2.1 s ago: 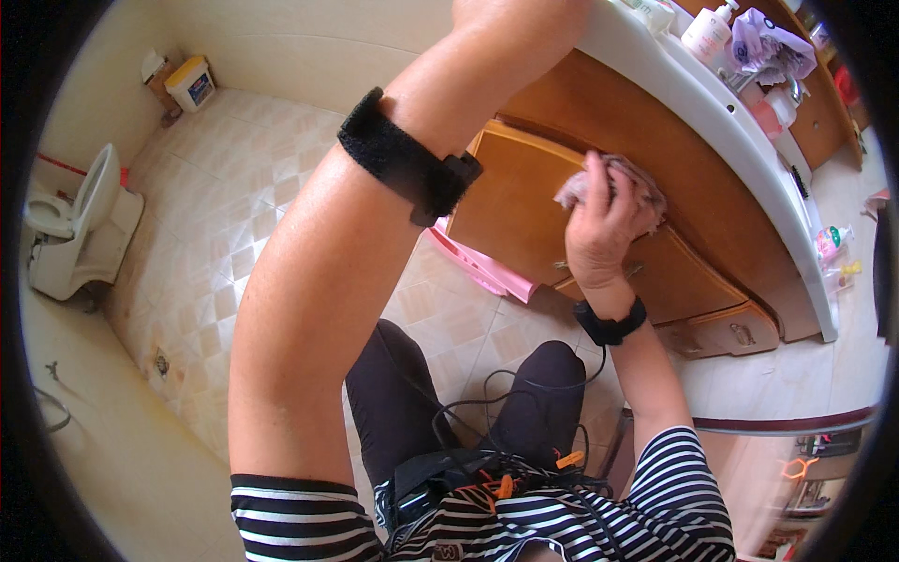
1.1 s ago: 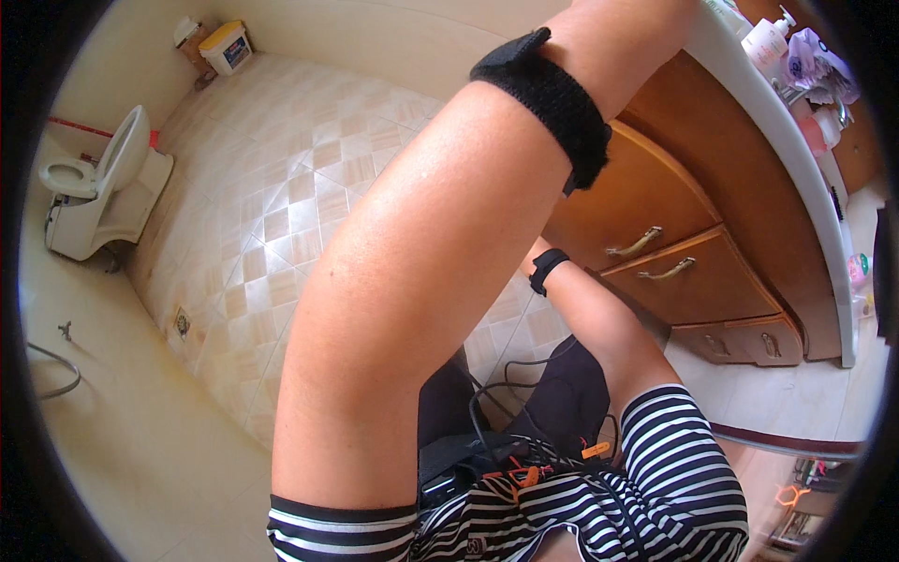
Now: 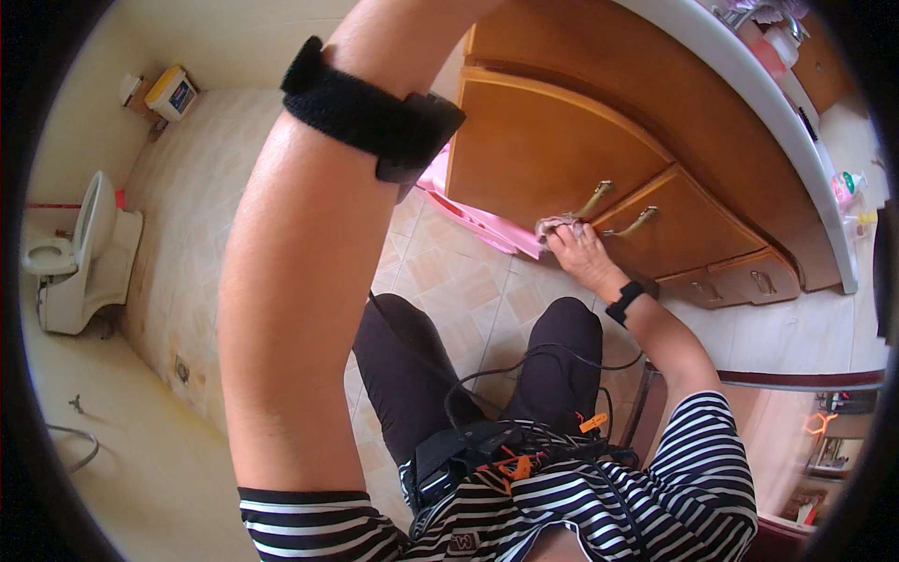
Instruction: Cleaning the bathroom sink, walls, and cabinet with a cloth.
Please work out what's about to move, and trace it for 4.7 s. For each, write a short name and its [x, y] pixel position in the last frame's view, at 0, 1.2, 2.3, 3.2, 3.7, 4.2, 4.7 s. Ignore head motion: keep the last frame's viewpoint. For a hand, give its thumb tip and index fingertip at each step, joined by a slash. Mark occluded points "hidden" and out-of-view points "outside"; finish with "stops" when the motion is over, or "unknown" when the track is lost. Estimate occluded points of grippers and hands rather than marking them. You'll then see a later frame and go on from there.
pink cleaning cloth: [558, 228] [541, 240] [681, 228] [633, 223] [645, 230] [636, 240] [585, 242]
right hand: [560, 243]/[548, 230] [545, 258]/[543, 251] [672, 241]/[681, 222] [635, 240]/[636, 226] [635, 246]/[635, 236] [630, 262]/[627, 242] [584, 243]/[590, 232]

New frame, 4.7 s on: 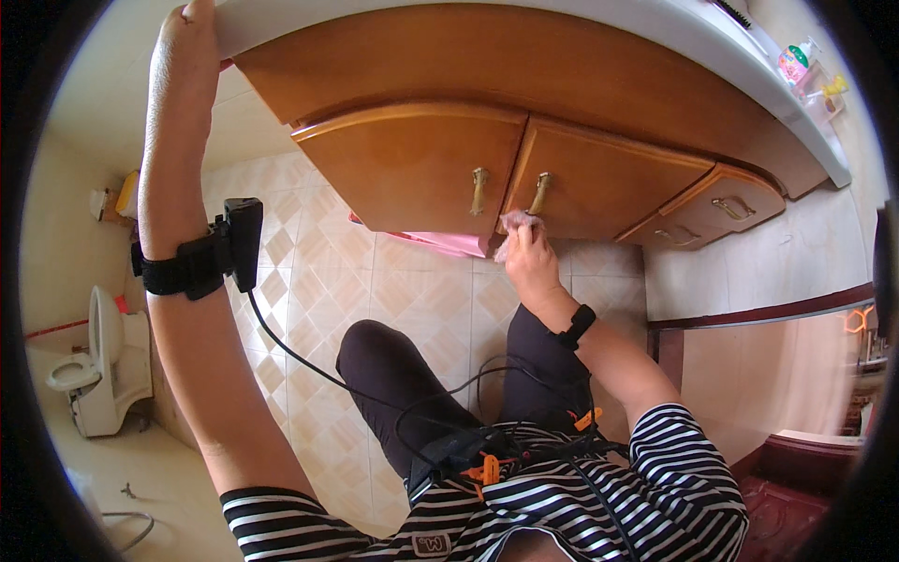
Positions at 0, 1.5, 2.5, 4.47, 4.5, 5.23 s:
pink cleaning cloth: [517, 228] [541, 226] [616, 254] [690, 239] [687, 237] [695, 258]
left hand: outside outside/[218, 0] outside [189, 16]/[206, 5] [185, 18]/[203, 7] [180, 21]/[196, 14]
right hand: [518, 229]/[520, 217] [538, 230]/[538, 210] [616, 248]/[611, 243] [692, 226]/[689, 232] [687, 225]/[684, 231] [687, 257]/[691, 254]

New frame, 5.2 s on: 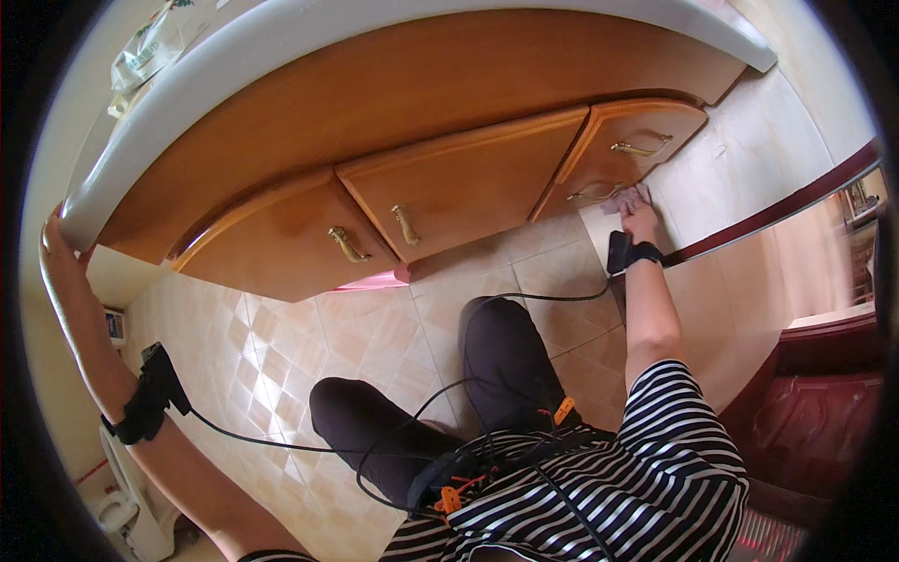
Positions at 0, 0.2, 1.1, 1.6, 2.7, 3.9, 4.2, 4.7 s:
pink cleaning cloth: [625, 198] [604, 209] [487, 235] [548, 144] [354, 188] [669, 112] [598, 117] [732, 96]
right hand: [616, 201]/[620, 196] [591, 196]/[589, 204] [505, 235]/[512, 241] [538, 169]/[547, 142] [399, 191]/[371, 165] [677, 106]/[671, 96] [600, 120]/[599, 101] [735, 76]/[729, 69]

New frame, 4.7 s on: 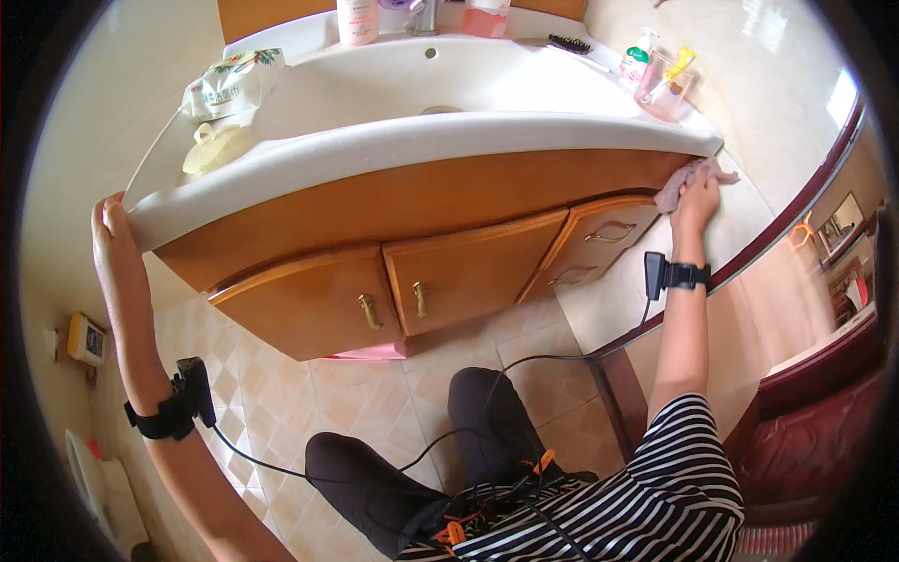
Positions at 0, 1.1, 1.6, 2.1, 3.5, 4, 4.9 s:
pink cleaning cloth: [691, 180] [580, 180] [695, 154] [483, 144] [200, 237] [476, 174] [671, 186]
left hand: [109, 198]/[117, 186] [108, 205]/[117, 196] [111, 204]/[122, 195] [115, 196]/[126, 190] [143, 191]/[146, 180] [129, 179]/[142, 167] [122, 189]/[126, 167]
right hand: [694, 162]/[689, 157] [608, 184]/[613, 170] [696, 149]/[700, 141] [470, 166]/[479, 144] [181, 285]/[161, 278] [475, 184]/[470, 175] [667, 179]/[670, 171]

